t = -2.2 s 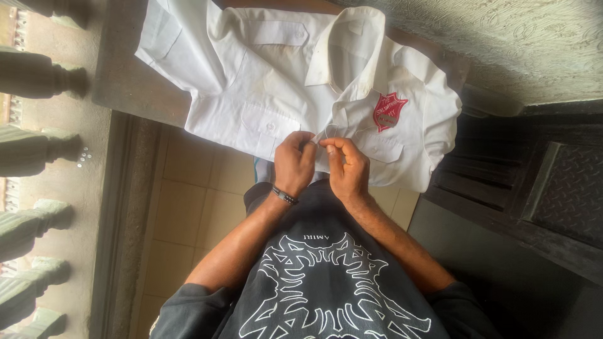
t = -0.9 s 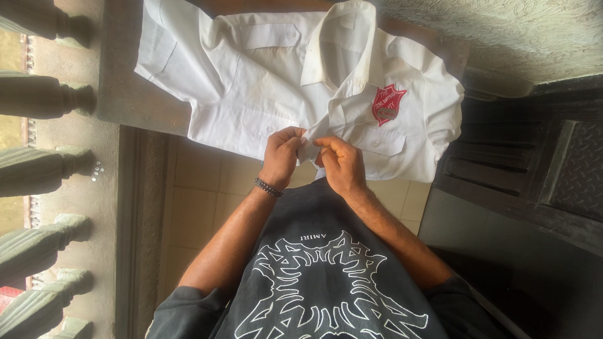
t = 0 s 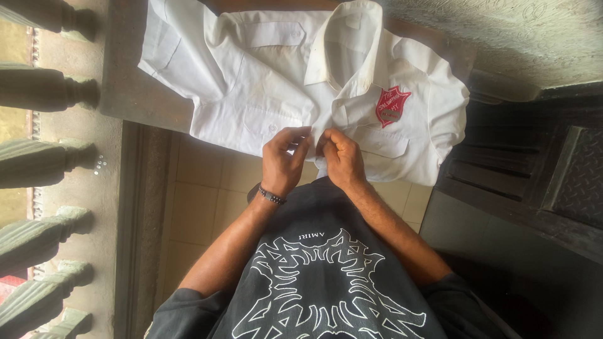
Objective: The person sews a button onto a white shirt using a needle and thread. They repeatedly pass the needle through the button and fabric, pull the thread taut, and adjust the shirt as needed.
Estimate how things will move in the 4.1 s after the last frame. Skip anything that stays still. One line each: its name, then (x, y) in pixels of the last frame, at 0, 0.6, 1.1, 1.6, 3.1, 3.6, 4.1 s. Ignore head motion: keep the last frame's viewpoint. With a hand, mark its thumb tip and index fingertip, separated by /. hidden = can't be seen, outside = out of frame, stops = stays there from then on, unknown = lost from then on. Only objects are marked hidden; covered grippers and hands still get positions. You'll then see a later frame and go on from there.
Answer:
white shirt with red badge: (304, 97) (300, 101) (296, 101) (296, 101) (298, 100) (297, 95) (290, 95)
sewing needle with white thread: (322, 137) (325, 140) (326, 141) (327, 138) (324, 134) (318, 133) (309, 130)
right hand: (327, 142)/(320, 144) (329, 146)/(318, 145) (329, 147)/(320, 147) (327, 142)/(317, 143) (324, 145)/(326, 131) (318, 143)/(322, 132) (313, 133)/(313, 129)

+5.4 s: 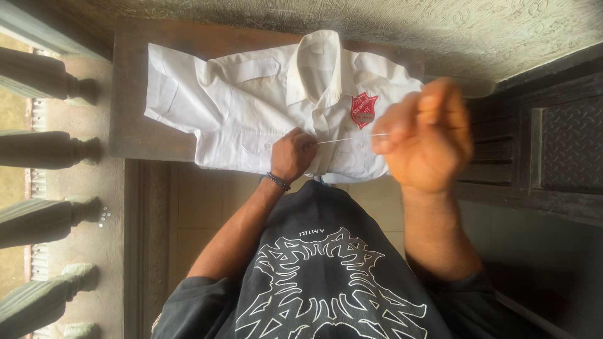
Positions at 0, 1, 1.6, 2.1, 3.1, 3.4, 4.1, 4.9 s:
white shirt with red badge: (286, 115) (283, 117) (285, 117) (285, 116) (276, 121) (276, 123) (274, 124) (269, 130)
sewing needle with white thread: (379, 135) (314, 138) (330, 114) (348, 108) (393, 119) (314, 156) (308, 154) (296, 162)
left hand: (316, 146)/(315, 144) (313, 124)/(310, 124) (311, 152)/(311, 140) (310, 148)/(310, 144) (310, 167)/(299, 161) (309, 168)/(305, 170) (325, 188)/(327, 179) (284, 169)/(291, 172)
right hand: (425, 109)/(423, 112) (310, 142)/(312, 140) (332, 114)/(329, 114) (351, 103)/(348, 103) (399, 116)/(395, 115) (317, 147)/(316, 146) (309, 151)/(308, 152) (298, 158)/(297, 158)

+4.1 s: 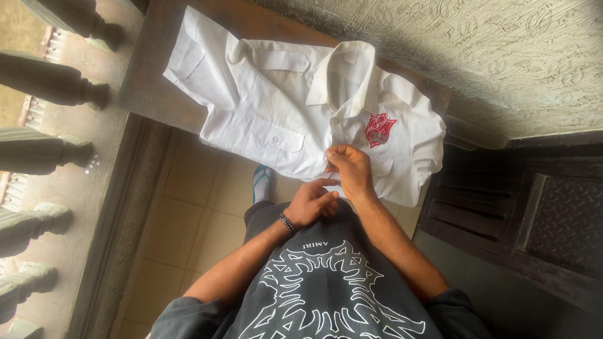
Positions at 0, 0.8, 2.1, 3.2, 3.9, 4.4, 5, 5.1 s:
white shirt with red badge: (304, 117) (298, 121) (293, 117) (292, 117) (293, 117) stops
sewing needle with white thread: (328, 155) (315, 160) stops
left hand: (335, 194)/(338, 185) (301, 163)/(306, 169) (304, 159)/(304, 159) (306, 158)/(308, 160) (307, 160)/(309, 165) (309, 160)/(309, 165) (306, 159)/(307, 162) (306, 160)/(306, 162)
right hand: (330, 153)/(328, 154) (318, 157)/(317, 156) (322, 157)/(321, 152) (317, 157)/(318, 157) stops

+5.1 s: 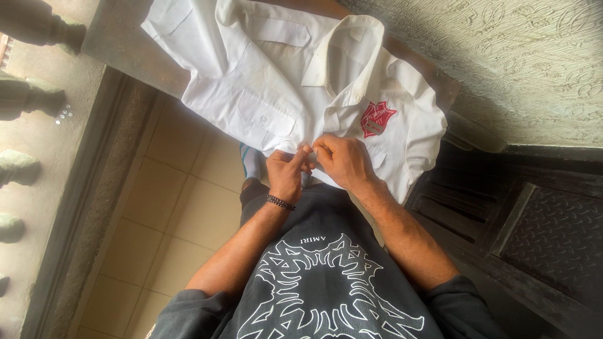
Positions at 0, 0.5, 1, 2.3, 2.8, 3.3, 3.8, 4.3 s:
sewing needle with white thread: (313, 149) (311, 142) (308, 138) (305, 128) (303, 137) (301, 140) (314, 151) (312, 151)
left hand: (307, 147)/(306, 149) (307, 147)/(307, 152) (307, 147)/(306, 149) (306, 158)/(299, 141) (300, 142)/(299, 141) (294, 139)/(293, 139) (296, 143)/(295, 145) (303, 154)/(309, 149)
right hand: (319, 145)/(319, 147) (315, 140)/(314, 140) (315, 138)/(309, 134) (310, 132)/(309, 128) (312, 140)/(305, 137) (313, 122)/(310, 112) (316, 153)/(319, 148) (315, 151)/(312, 154)

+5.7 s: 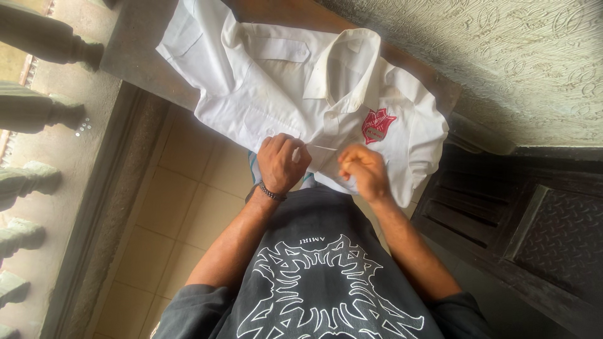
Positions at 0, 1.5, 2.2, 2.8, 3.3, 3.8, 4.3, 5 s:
sewing needle with white thread: (337, 153) (397, 143) (306, 145) (405, 161) (522, 160) (546, 156) (443, 126) (337, 149)
left hand: (301, 146)/(300, 147) (295, 136)/(292, 139) (296, 134)/(292, 137) (293, 136)/(291, 140) (295, 137)/(291, 140) (290, 135)/(289, 137) (300, 145)/(298, 143) (306, 148)/(301, 147)
right hand: (349, 165)/(346, 167) (444, 161)/(439, 155) (310, 148)/(312, 146) (437, 184)/(436, 183) (597, 214)/(579, 218) outside/(598, 213) (470, 129)/(465, 132) (339, 161)/(340, 150)

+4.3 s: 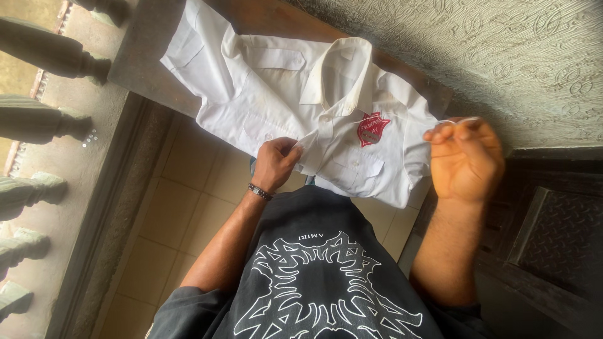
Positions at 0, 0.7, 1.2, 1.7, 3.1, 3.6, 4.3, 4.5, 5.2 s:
sewing needle with white thread: (438, 127) (336, 152) (318, 155) (313, 153) (322, 151) stops
left hand: (300, 148)/(298, 147) (306, 151)/(301, 151) (304, 148)/(304, 150) (305, 152)/(302, 151) (313, 154)/(313, 146) stops
right hand: (465, 130)/(460, 133) (338, 164)/(339, 153) (323, 157)/(321, 154) (317, 157)/(315, 152) (324, 154)/(317, 154) stops

